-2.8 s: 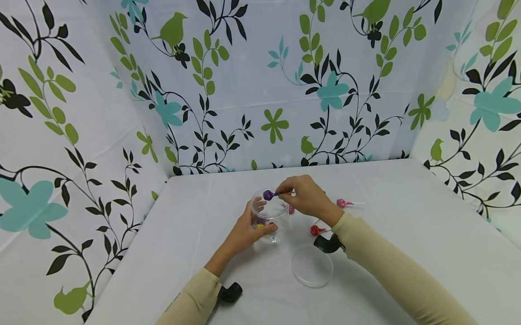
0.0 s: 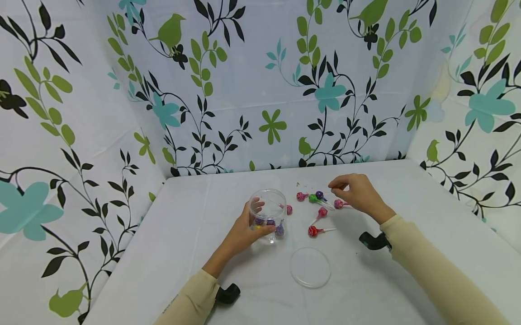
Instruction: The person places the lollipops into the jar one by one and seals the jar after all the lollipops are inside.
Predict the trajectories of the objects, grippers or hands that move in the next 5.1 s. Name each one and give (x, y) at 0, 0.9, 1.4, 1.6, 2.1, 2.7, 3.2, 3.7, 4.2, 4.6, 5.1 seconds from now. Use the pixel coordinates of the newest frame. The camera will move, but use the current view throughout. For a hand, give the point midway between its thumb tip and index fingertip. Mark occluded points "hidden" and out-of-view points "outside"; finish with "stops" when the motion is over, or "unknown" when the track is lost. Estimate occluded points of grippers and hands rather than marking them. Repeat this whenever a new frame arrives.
pink lollipop: (339, 204) (339, 204) (339, 204) (339, 204) (340, 204) (340, 205) (341, 203) (339, 201) (336, 199) (332, 197) (323, 194)
right hand: (326, 189) (338, 195) (338, 198) (338, 200) (341, 203) (341, 205) (341, 204) (341, 203) (337, 201) (333, 198) (325, 195)

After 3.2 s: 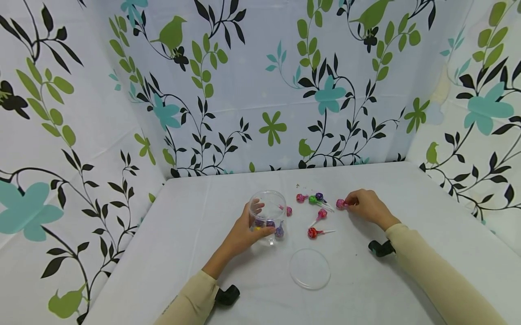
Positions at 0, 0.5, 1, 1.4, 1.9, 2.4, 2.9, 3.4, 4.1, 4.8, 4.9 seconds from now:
pink lollipop: (341, 204) (339, 203) (336, 201) (332, 199) (323, 196) (312, 191) (299, 189) (288, 191) (272, 196) (263, 220) (263, 220)
right hand: (341, 205) (341, 204) (337, 202) (333, 199) (325, 197) (314, 192) (302, 191) (289, 193) (275, 197) stops

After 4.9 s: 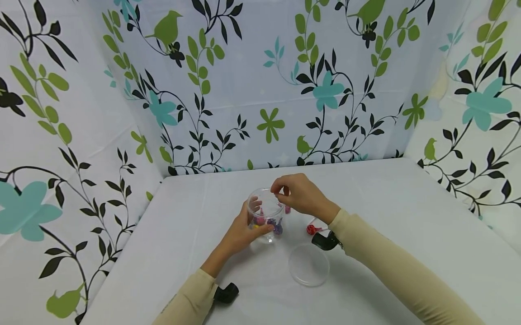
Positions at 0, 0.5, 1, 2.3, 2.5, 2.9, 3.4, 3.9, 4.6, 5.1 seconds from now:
purple lollipop: (317, 194) (317, 194) (317, 194) (317, 194) (317, 194) (317, 194) (319, 194) (320, 194) (317, 188) (310, 185)
right hand: (270, 195) (289, 192) (307, 189) (317, 195) (317, 196) (317, 198) (320, 198) (322, 198) (319, 192) (313, 189)

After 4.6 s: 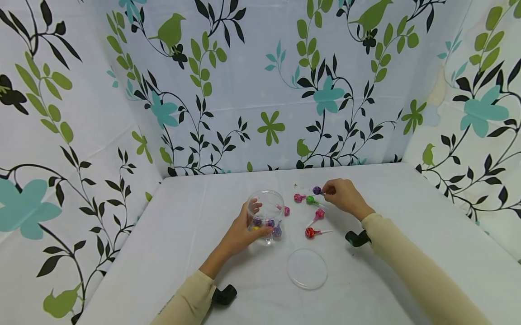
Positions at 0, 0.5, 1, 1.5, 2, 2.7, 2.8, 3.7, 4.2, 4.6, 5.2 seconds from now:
purple lollipop: (317, 190) (310, 188) (301, 186) (292, 186) (281, 188) (268, 193) (265, 194) (269, 223) hidden hidden hidden
right hand: (318, 195) (312, 192) (304, 191) (296, 191) (285, 192) (272, 196) (270, 197) (264, 201) (287, 192) (302, 192) (314, 193)

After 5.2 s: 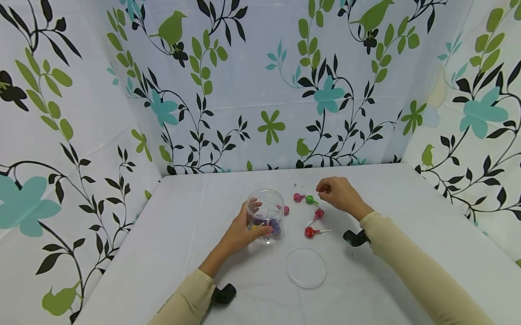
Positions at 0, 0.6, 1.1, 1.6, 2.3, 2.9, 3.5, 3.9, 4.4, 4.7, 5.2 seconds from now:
green lollipop: (309, 200) (309, 200) (309, 200) (310, 199) (311, 200) (311, 194) (304, 188) (293, 188) (279, 188) (272, 190) (262, 196)
right hand: (314, 193) (312, 199) (311, 201) (312, 202) (314, 202) (314, 197) (307, 192) (297, 192) (284, 192) (277, 194) (268, 197)

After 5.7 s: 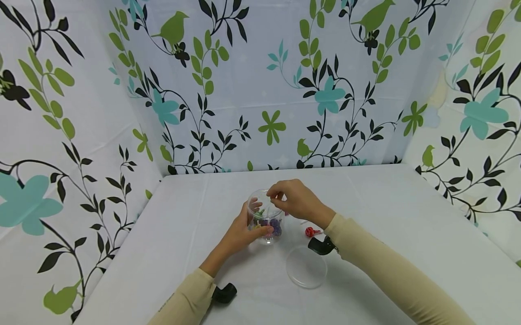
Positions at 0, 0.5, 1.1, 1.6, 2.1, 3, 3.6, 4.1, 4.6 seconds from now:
pink lollipop: (318, 214) (318, 214) (318, 214) (318, 214) (318, 214) (318, 213) (318, 206) (314, 194) (309, 187)
right hand: (265, 199) (284, 193) (300, 203) (308, 206) (314, 208) (314, 212) (312, 206) (309, 195) (303, 188)

